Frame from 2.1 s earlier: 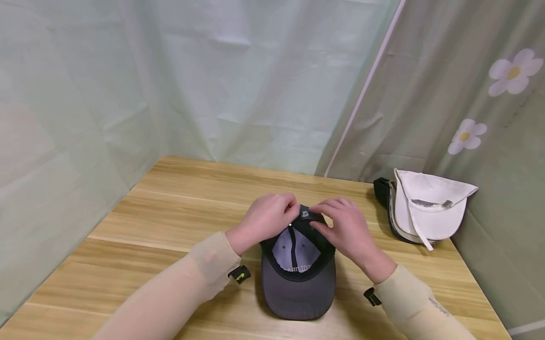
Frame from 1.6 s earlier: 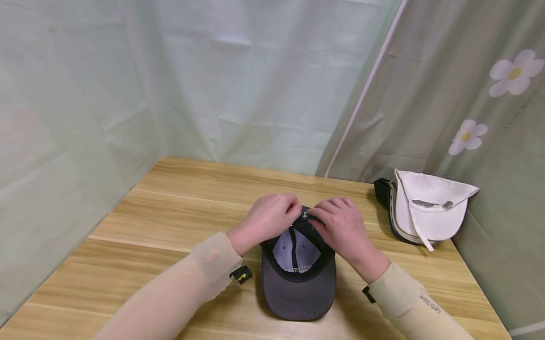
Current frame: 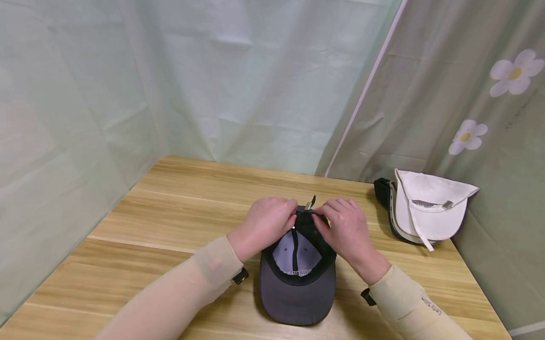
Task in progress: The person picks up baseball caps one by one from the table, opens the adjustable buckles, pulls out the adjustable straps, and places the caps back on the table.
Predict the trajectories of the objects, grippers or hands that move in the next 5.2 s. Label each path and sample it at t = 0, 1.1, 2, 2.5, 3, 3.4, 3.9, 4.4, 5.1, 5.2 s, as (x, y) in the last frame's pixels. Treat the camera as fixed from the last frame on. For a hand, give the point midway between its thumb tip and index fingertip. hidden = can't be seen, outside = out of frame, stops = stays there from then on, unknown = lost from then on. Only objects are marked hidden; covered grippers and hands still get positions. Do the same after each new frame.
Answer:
left hand: (284, 216) (273, 211) (254, 194) (252, 196) (253, 201) (252, 209) (249, 226) (248, 247) (247, 259) (247, 259)
right hand: (305, 214) (313, 212) (311, 220) (310, 224) (309, 228) (313, 233) (320, 243) (322, 270) (320, 283) (320, 282)

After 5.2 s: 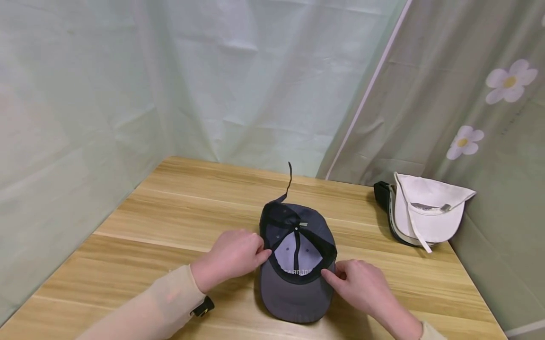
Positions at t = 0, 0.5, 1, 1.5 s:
dark gray baseball cap: (297, 263) (299, 261) (314, 246) (347, 228)
left hand: (251, 257) (253, 259) (256, 244) (258, 226)
right hand: (322, 280) (323, 274) (339, 260) (372, 247)

